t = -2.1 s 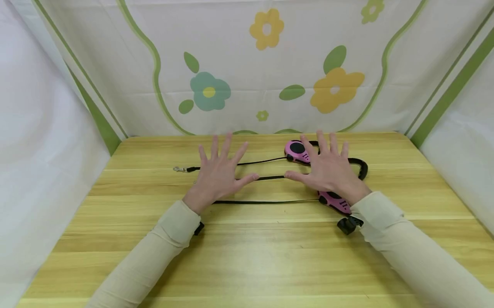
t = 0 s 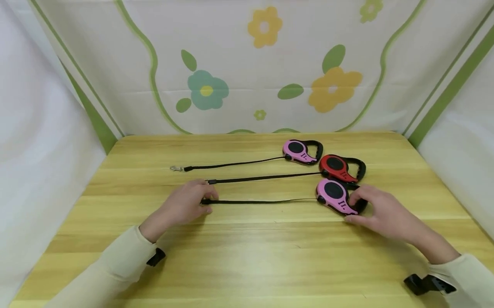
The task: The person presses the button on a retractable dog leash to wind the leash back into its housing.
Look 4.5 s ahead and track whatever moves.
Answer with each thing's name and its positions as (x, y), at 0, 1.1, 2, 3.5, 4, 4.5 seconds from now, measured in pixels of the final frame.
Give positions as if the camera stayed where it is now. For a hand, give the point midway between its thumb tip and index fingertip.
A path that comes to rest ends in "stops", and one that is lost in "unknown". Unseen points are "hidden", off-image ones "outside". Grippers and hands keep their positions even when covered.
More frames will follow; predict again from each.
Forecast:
pink retractable dog leash: (340, 197) (338, 198) (329, 163) (336, 159) stops
left hand: (213, 207) (200, 195) (191, 163) (195, 161) (196, 163) (202, 166)
right hand: (348, 215) (349, 210) (338, 181) (347, 173) stops

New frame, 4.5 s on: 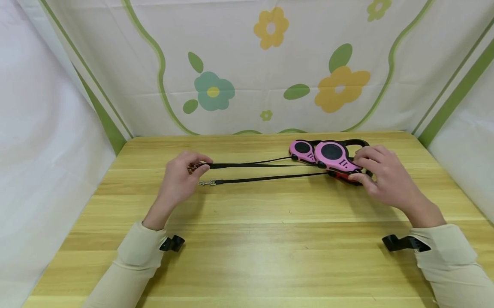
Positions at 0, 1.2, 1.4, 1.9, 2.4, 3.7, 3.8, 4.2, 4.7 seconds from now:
left hand: (209, 166) (216, 171) (215, 170) (215, 170) (217, 172) stops

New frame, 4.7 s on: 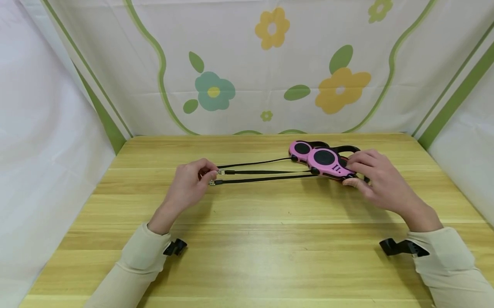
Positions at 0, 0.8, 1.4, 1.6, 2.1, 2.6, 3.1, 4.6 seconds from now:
left hand: (216, 174) (219, 177) (220, 179) (220, 179) (221, 179) (222, 180) (224, 180) (228, 181)

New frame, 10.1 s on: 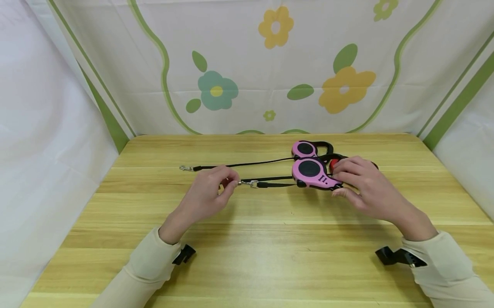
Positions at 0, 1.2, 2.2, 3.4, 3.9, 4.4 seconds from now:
pink retractable dog leash: (317, 175) (313, 177) (308, 179) (304, 180) stops
left hand: (236, 185) (241, 187) (244, 188) (252, 195) stops
right hand: (334, 187) (330, 191) (325, 194) (321, 196) stops

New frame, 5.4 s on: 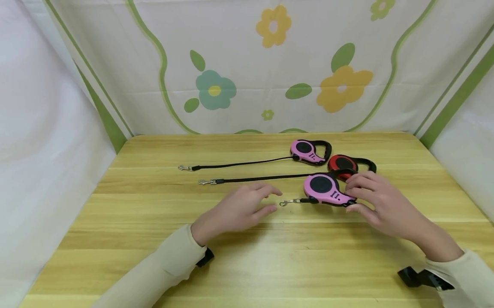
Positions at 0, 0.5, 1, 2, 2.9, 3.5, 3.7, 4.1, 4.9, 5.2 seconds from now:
pink retractable dog leash: (329, 190) (341, 201) (348, 206) stops
left hand: (280, 203) (300, 215) (306, 223) (255, 183) (222, 179) (221, 184) (220, 184) (220, 184) (202, 160) (199, 160)
right hand: (347, 204) (355, 217) (362, 226) (363, 173) (359, 181) (361, 183) (363, 183) (364, 179) (357, 175) (356, 174)

